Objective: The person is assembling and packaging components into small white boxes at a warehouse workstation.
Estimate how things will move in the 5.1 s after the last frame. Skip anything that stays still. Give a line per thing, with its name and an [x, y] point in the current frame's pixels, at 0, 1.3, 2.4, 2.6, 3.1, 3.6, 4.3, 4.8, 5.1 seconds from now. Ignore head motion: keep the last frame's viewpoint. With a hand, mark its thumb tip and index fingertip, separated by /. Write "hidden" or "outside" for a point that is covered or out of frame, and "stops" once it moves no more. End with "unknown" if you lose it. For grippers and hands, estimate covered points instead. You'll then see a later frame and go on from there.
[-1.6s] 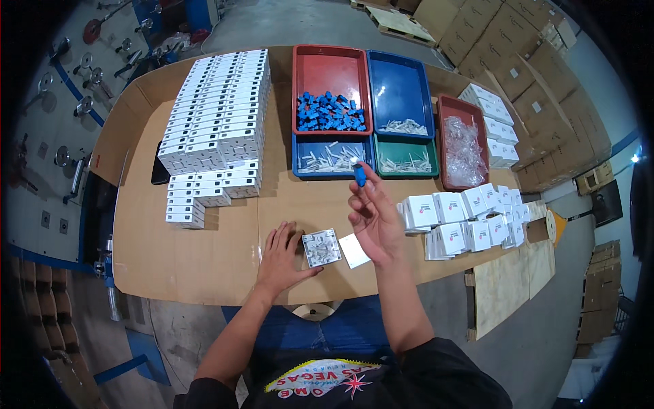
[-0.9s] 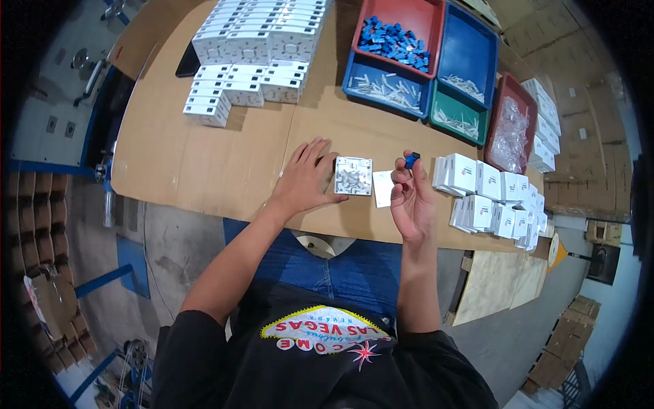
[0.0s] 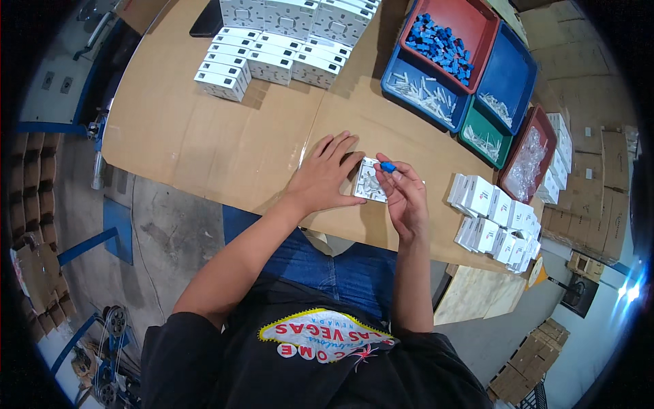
small blue connector: [387, 167] [368, 165] [368, 163] [367, 163] [366, 164] [364, 163] [331, 160] [331, 174] [335, 185]
white plastic box base: [373, 180] [373, 180] [373, 180] [373, 180] [373, 180] [373, 180] [350, 177] [352, 188] [356, 195]
white box lid with logo: [410, 197] [410, 197] [410, 197] [410, 197] [410, 197] [405, 194] [415, 219] [396, 229] [392, 222]
left hand: [363, 199]/[362, 154] [364, 198]/[361, 153] [364, 198]/[360, 152] [364, 199]/[360, 154] [362, 199]/[360, 155] [362, 197]/[360, 151] [334, 172]/[337, 152] [324, 163]/[354, 163] [331, 173]/[359, 164]
right hand: [396, 172]/[390, 161] [368, 176]/[371, 156] [370, 173]/[373, 156] [369, 173]/[372, 160] [369, 172]/[372, 157] [406, 203]/[423, 197] [434, 215]/[409, 192] [391, 244]/[409, 193] [371, 244]/[405, 198]

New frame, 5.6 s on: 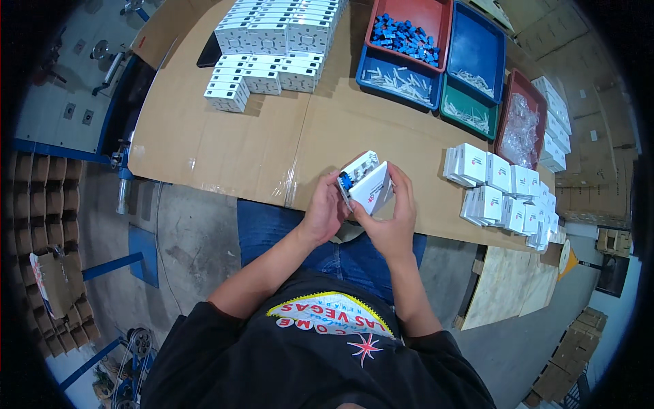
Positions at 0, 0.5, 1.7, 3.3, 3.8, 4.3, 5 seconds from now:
white plastic box base: [359, 174] [362, 176] [357, 178] [339, 200] [359, 213] [374, 213] [373, 219]
white box lid with logo: [371, 188] [368, 188] [361, 178] [329, 213] [350, 234] [368, 226] [367, 232]
left hand: [336, 172]/[362, 164] [340, 173]/[364, 161] [349, 173]/[360, 167] [347, 209]/[354, 184] [349, 221]/[369, 198] [359, 238]/[363, 183] [357, 237]/[367, 206]
right hand: [356, 204]/[390, 164] [351, 204]/[388, 165] [381, 191]/[389, 170] [363, 219]/[374, 205] [373, 221]/[386, 193] [375, 233]/[386, 203] [374, 233]/[385, 208]

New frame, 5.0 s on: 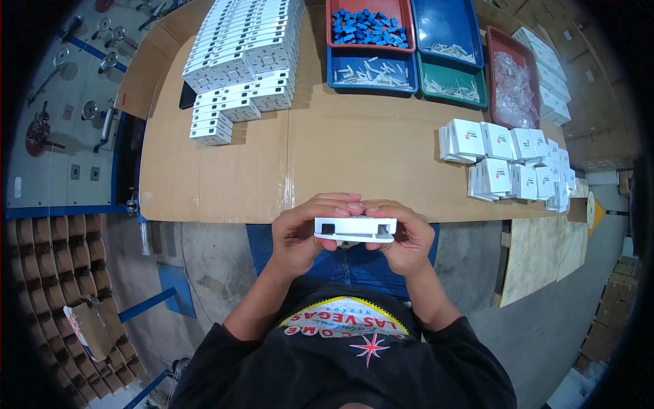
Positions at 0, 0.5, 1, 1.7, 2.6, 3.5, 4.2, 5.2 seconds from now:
white plastic box base: [355, 226] [356, 225] [356, 226] [353, 207] [358, 230] [387, 223] [374, 209] [367, 209]
white box lid with logo: [355, 238] [356, 238] [356, 237] [356, 217] [365, 232] [394, 225] [379, 215] [368, 218]
left hand: [340, 247]/[346, 214] [341, 246]/[345, 215] [338, 250]/[343, 213] [330, 219]/[347, 181] [324, 218]/[364, 176] [386, 242]/[387, 213] [372, 221]/[371, 202] [364, 209]/[364, 196]
right hand: [364, 237]/[367, 211] [364, 237]/[369, 211] [365, 237]/[369, 212] [374, 208]/[376, 177] [373, 216]/[366, 202] [441, 185]/[413, 194] [419, 178]/[401, 191] [395, 162]/[391, 185]

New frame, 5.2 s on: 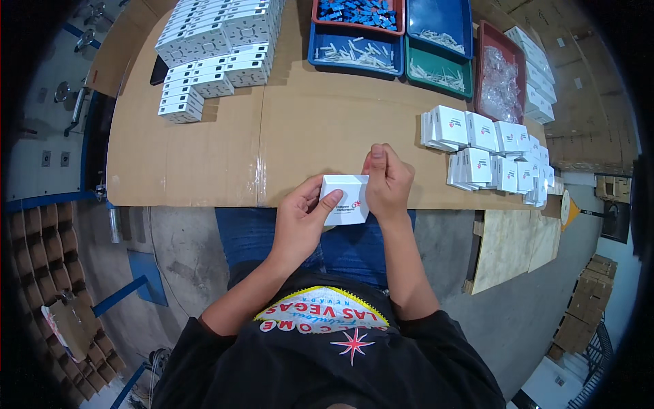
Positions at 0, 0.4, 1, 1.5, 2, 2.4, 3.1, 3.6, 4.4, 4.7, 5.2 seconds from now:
white plastic box base: [344, 193] [338, 183] [346, 208] [354, 207] [355, 213] [356, 215] [368, 207] [369, 207] [327, 174] [333, 177] [322, 178]
white box lid with logo: [345, 202] [350, 191] [351, 214] [358, 216] [358, 222] [360, 223] [373, 216] [373, 217] [336, 191] [341, 195] [329, 192]
left hand: [341, 193]/[341, 179] [341, 206]/[335, 172] [349, 222]/[355, 191] [353, 229]/[350, 197] [348, 231]/[356, 197] [349, 232]/[362, 198] [355, 230]/[358, 197] [361, 231]/[363, 197] [300, 200]/[308, 175] [302, 204]/[311, 182] [284, 195]/[304, 179]
right hand: [378, 144]/[371, 169] [396, 143]/[369, 160] [383, 161]/[370, 184] [430, 163]/[389, 182] [431, 181]/[385, 191] [428, 184]/[385, 194] [441, 169]/[388, 185] [445, 191]/[389, 192] [311, 210]/[369, 149] [318, 207]/[355, 168] [334, 186]/[344, 165]

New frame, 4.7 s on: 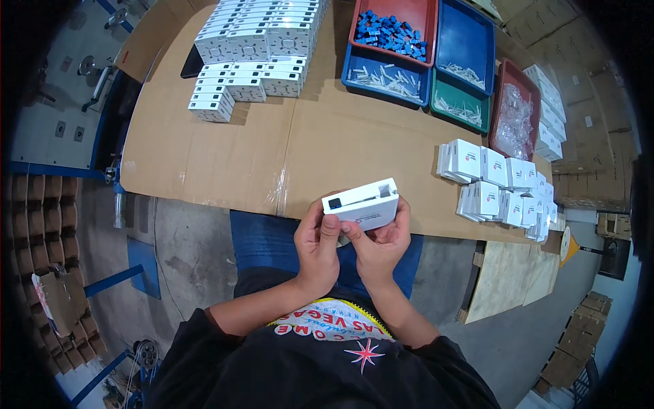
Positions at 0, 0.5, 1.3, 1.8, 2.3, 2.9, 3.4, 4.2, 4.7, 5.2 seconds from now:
small blue connector: [334, 203] [321, 194] [295, 178] [299, 186] [297, 185] [314, 193] [343, 239] [365, 242] hidden hidden
white plastic box base: [360, 196] [349, 196] [319, 191] [325, 195] [321, 192] [339, 199] [364, 231] [378, 233] [376, 234] [371, 243]
white box lid with logo: [365, 214] [354, 210] [322, 203] [327, 209] [323, 208] [342, 214] [366, 241] [381, 243] [379, 244] [375, 252]
left hand: [330, 218]/[338, 198] [312, 207]/[330, 195] [281, 186]/[306, 189] [287, 198]/[302, 191] [297, 199]/[303, 184] [320, 205]/[319, 191] [366, 254]/[348, 222] [370, 260]/[371, 225] [361, 258]/[364, 225] [366, 273]/[364, 226]
right hand: [343, 223]/[380, 190] [360, 204]/[370, 186] [340, 208]/[343, 191] [346, 208]/[347, 196] [342, 206]/[342, 196] [366, 201]/[359, 197] [432, 209]/[391, 217] [448, 209]/[404, 218] [443, 216]/[398, 219] [450, 234]/[394, 225]

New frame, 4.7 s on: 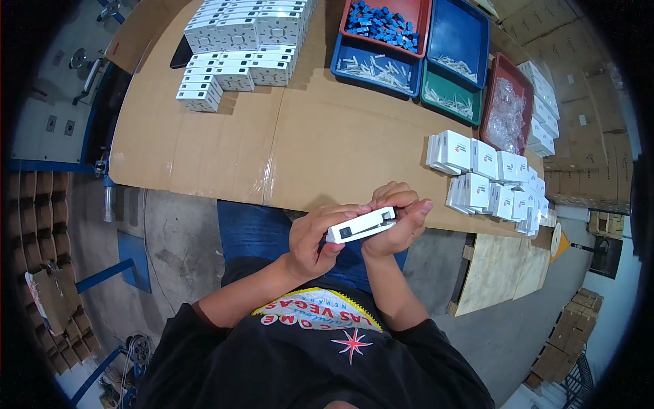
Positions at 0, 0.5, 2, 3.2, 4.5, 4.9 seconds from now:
white plastic box base: [362, 223] [357, 232] [354, 222] [340, 194] [331, 144] [298, 119]
white box lid with logo: [365, 233] [361, 242] [356, 229] [340, 198] [332, 141] [300, 114]
left hand: [346, 248]/[350, 213] [351, 263]/[350, 215] [345, 246]/[351, 210] [310, 173]/[336, 172] [266, 155]/[260, 139] [257, 160]/[252, 148]
right hand: [431, 206]/[385, 208] [438, 224]/[381, 215] [420, 194]/[376, 209] [376, 159]/[360, 175] [337, 154]/[340, 143] [306, 127]/[312, 116]

